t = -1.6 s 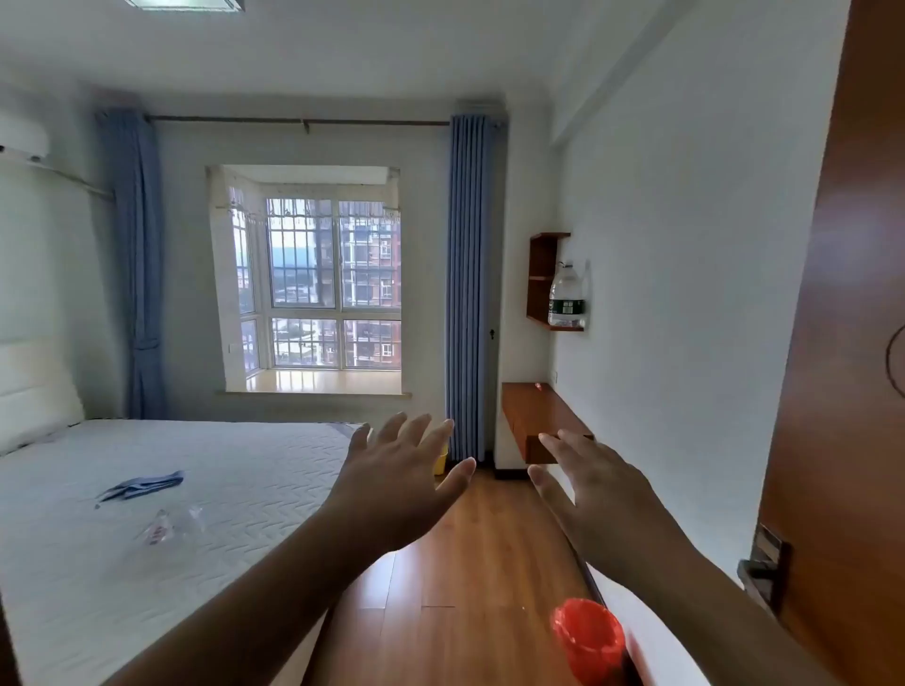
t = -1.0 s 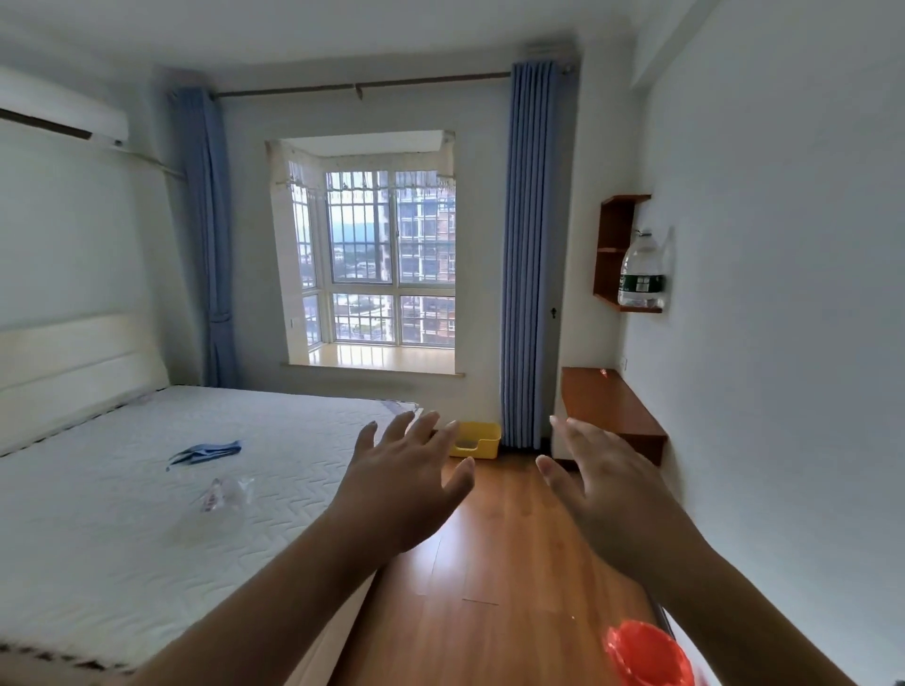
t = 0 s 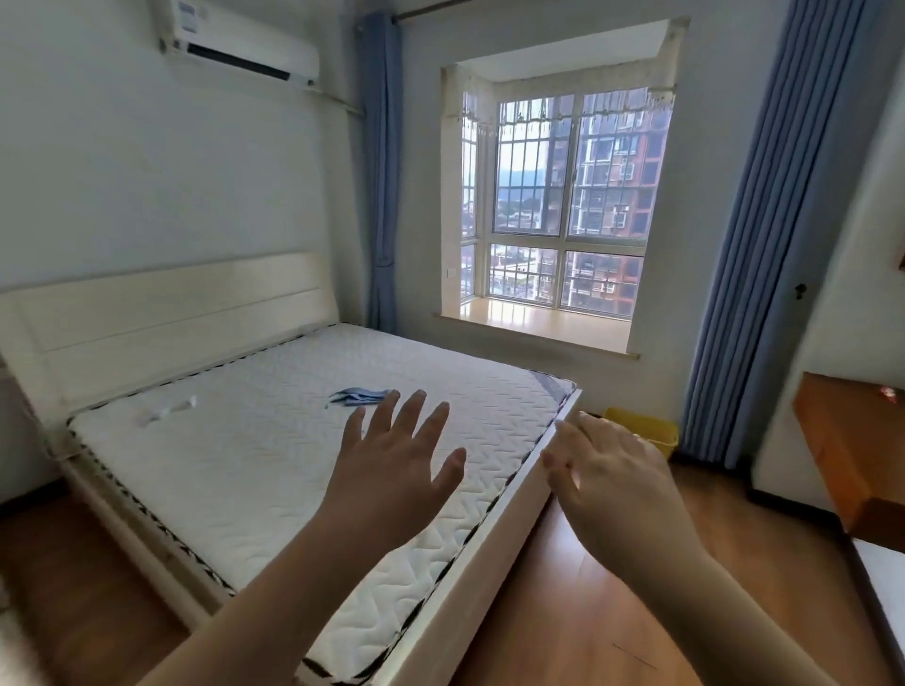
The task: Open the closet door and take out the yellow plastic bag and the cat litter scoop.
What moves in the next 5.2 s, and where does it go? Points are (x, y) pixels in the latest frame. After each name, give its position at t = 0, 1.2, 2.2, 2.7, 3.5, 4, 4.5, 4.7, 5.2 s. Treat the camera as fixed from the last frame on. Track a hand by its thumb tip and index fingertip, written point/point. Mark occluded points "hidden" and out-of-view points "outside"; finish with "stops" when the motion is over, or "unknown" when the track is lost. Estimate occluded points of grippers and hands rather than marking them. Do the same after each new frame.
left hand: (462, 444)/(444, 390) (183, 426)/(144, 411) (34, 532)/outside (22, 563)/outside outside outside outside outside outside
right hand: (547, 446)/(551, 411) (238, 410)/(233, 389) outside outside outside outside outside outside outside

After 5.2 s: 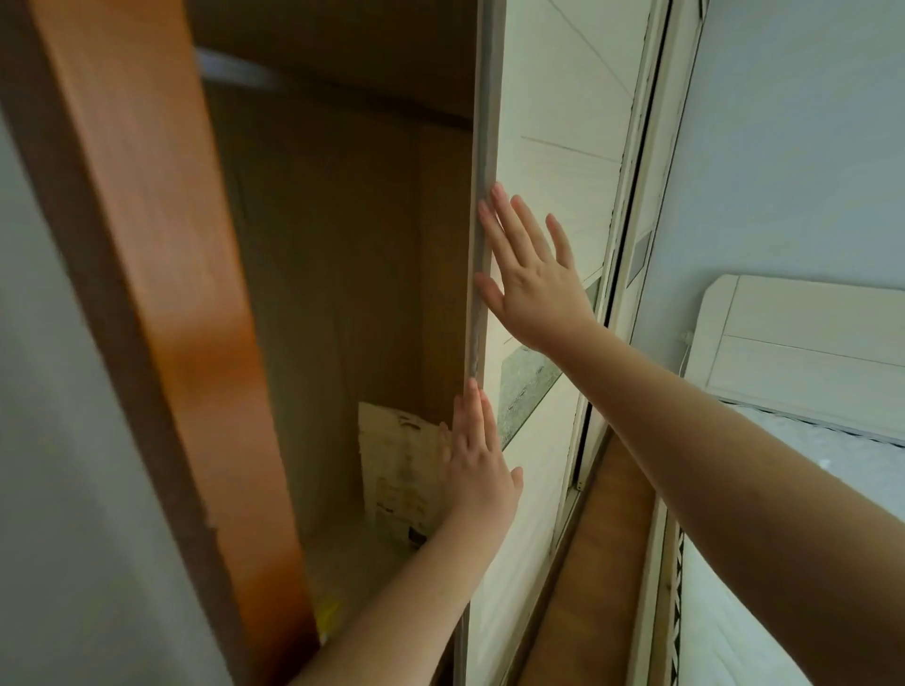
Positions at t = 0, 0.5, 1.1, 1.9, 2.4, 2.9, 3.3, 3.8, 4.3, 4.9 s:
white sliding closet door: (547, 354) (575, 319) (595, 300) (596, 293) (544, 556) stops
yellow plastic bag: (327, 618) (327, 618) (327, 618) (327, 618) (327, 618) (327, 618) (327, 618) (327, 618) (317, 620) (356, 547)
light blue litter scoop: hidden hidden hidden hidden outside outside outside outside outside (365, 599)
left hand: (524, 456)/(479, 389) (558, 395)/(526, 347) (573, 356)/(561, 315) (544, 348)/(539, 319) (405, 443)/(388, 421) (355, 515)/(332, 498) (325, 601)/(293, 592) outside outside (347, 631)/(334, 638)
right hand: (477, 269)/(487, 206) (529, 251)/(542, 202) (565, 242)/(577, 202) (563, 252)/(582, 209) (438, 356)/(440, 323) (385, 455)/(378, 426) (361, 542)/(345, 519) (337, 684)/outside (344, 678)/(357, 683) (394, 578)/(404, 590)

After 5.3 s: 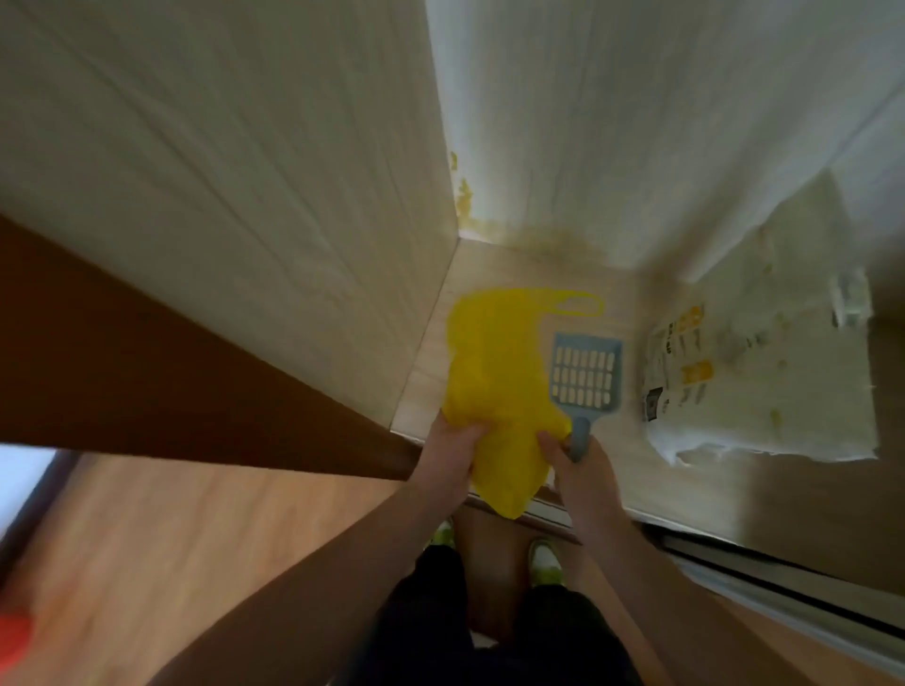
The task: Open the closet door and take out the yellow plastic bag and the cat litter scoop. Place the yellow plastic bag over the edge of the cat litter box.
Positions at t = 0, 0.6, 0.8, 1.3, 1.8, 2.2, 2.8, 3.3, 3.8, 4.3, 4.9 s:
yellow plastic bag: (501, 396) (458, 516) (425, 565) outside outside outside outside outside outside outside outside
light blue litter scoop: (585, 380) (515, 395) (450, 434) (272, 513) (95, 578) outside outside outside outside outside outside
left hand: (493, 418)/(478, 395) (303, 548)/(368, 531) (268, 619)/(325, 599) outside outside outside outside outside outside outside unknown
right hand: (539, 433)/(549, 453) (533, 500)/(559, 502) (479, 545)/(489, 535) (299, 644)/(314, 622) outside outside outside outside outside outside outside

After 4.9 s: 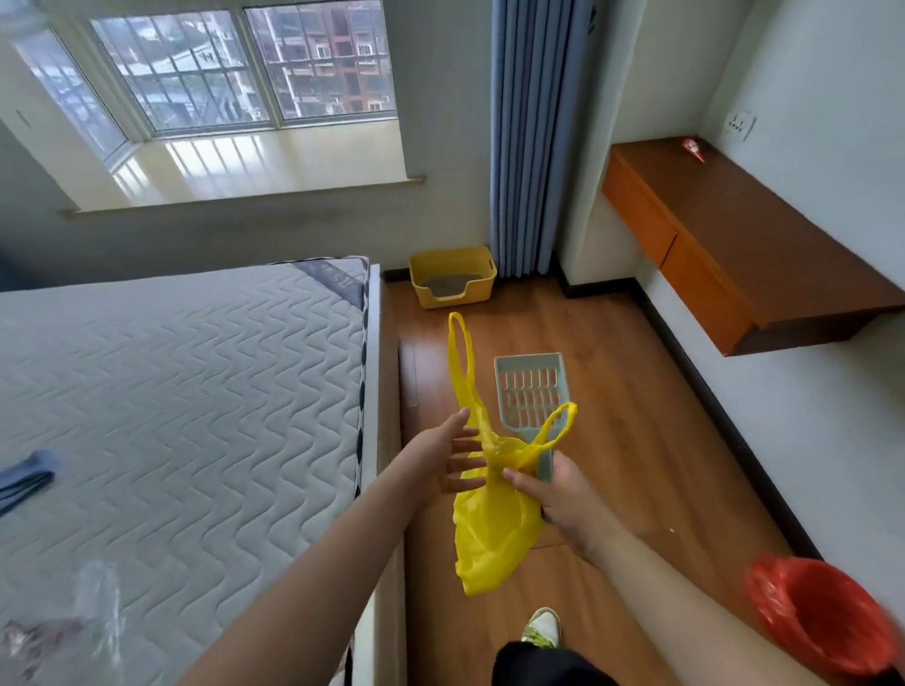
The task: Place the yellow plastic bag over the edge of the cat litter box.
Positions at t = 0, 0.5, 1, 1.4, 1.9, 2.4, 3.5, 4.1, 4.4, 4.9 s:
yellow plastic bag: (498, 502) (533, 398) (486, 316) (458, 290) (462, 257) (476, 225) (413, 174) (450, 193) (463, 202) (459, 255)
light blue litter scoop: (533, 399) (548, 324) (525, 265) (490, 233) (523, 221) (532, 199) (442, 149) (476, 160) (484, 173) (475, 231)
left hand: (472, 410)/(483, 441) (502, 355)/(507, 363) (465, 299)/(469, 303) (439, 275)/(441, 277) (420, 244)/(425, 247) (429, 208)/(431, 208) (418, 178)/(431, 180) (429, 191)/(444, 174) (447, 204)/(452, 195) (442, 255)/(437, 250)
right hand: (504, 475)/(503, 452) (538, 376)/(525, 377) (498, 291)/(501, 295) (463, 274)/(477, 270) (499, 253)/(509, 251) (514, 230)/(522, 224) (435, 180)/(448, 172) (474, 180)/(475, 179) (486, 190)/(485, 189) (476, 248)/(475, 245)

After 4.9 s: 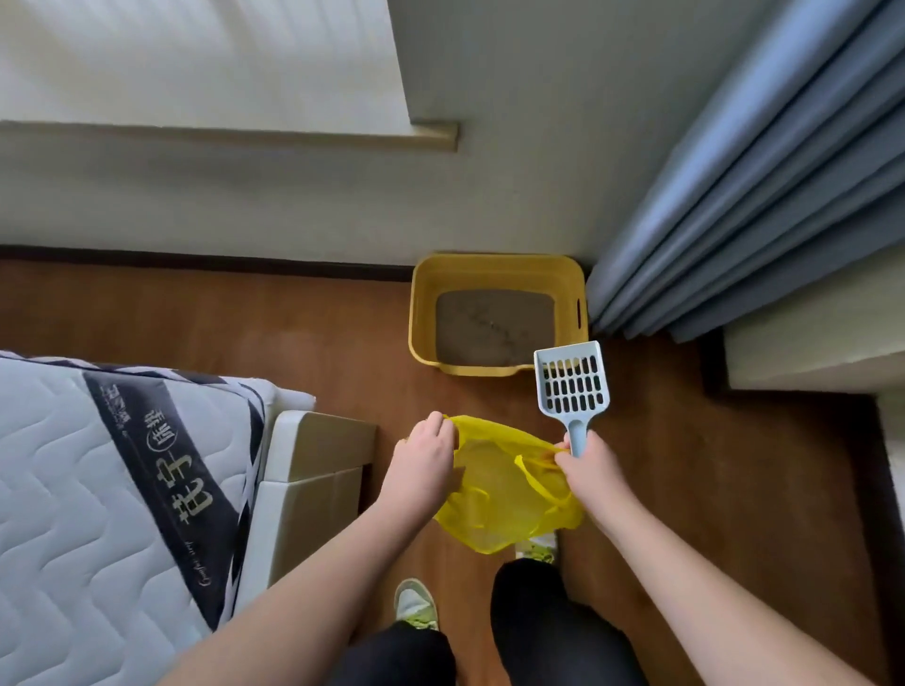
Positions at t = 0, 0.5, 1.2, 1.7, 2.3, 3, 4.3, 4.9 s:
yellow plastic bag: (505, 484) (500, 463) (459, 443) (478, 412) (466, 426) (472, 418) (471, 408) (472, 407)
light blue litter scoop: (571, 385) (544, 381) (483, 432) (516, 421) (492, 458) (469, 461) (495, 437) (494, 435)
left hand: (459, 462)/(448, 442) (441, 465)/(462, 418) (461, 429)/(459, 383) (438, 411)/(451, 385) (461, 407)/(459, 405) (452, 404)/(470, 407) (439, 399)/(457, 386) (429, 411)/(450, 379)
right hand: (560, 454)/(560, 446) (530, 433)/(541, 427) (505, 445)/(507, 442) (538, 426)/(539, 415) (514, 434)/(502, 429) (492, 442)/(473, 426) (524, 424)/(513, 420) (519, 424)/(520, 429)

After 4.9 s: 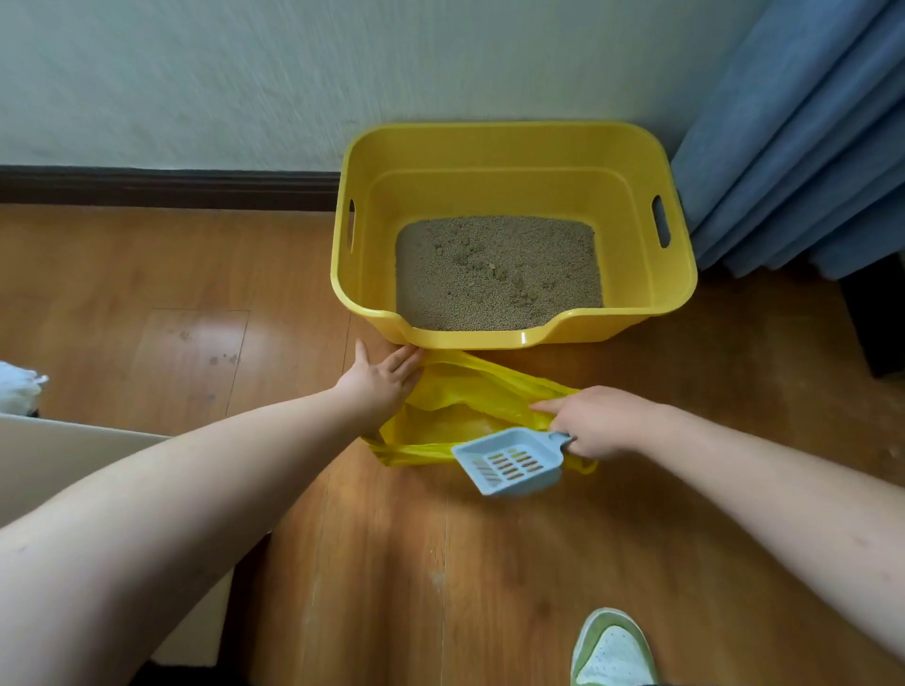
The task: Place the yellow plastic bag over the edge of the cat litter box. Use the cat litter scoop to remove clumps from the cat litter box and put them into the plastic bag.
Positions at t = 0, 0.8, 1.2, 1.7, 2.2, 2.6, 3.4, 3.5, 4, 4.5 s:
yellow plastic bag: (464, 410) (478, 402) (486, 415) (503, 414) stops
light blue litter scoop: (511, 463) (548, 450) (520, 492) (547, 311) (558, 273) (541, 319) (517, 289) (518, 281) (522, 255) (530, 229)
cat litter clumps: hidden hidden hidden hidden hidden hidden hidden hidden (520, 241) (527, 224)
left hand: (382, 422)/(420, 360) (424, 451)/(448, 388) (431, 448)/(435, 366) (455, 402)/(458, 385) (417, 294)/(405, 266) (427, 270)/(413, 251) (429, 277)/(413, 250) stops
right hand: (561, 437)/(560, 447) (572, 391)/(550, 374) (576, 463)/(547, 443) (571, 352)/(577, 346) (602, 280)/(614, 290) (575, 304)/(586, 313) (540, 309)/(542, 304) (536, 307)/(539, 293) (525, 299)/(516, 294) (545, 268)/(543, 270)

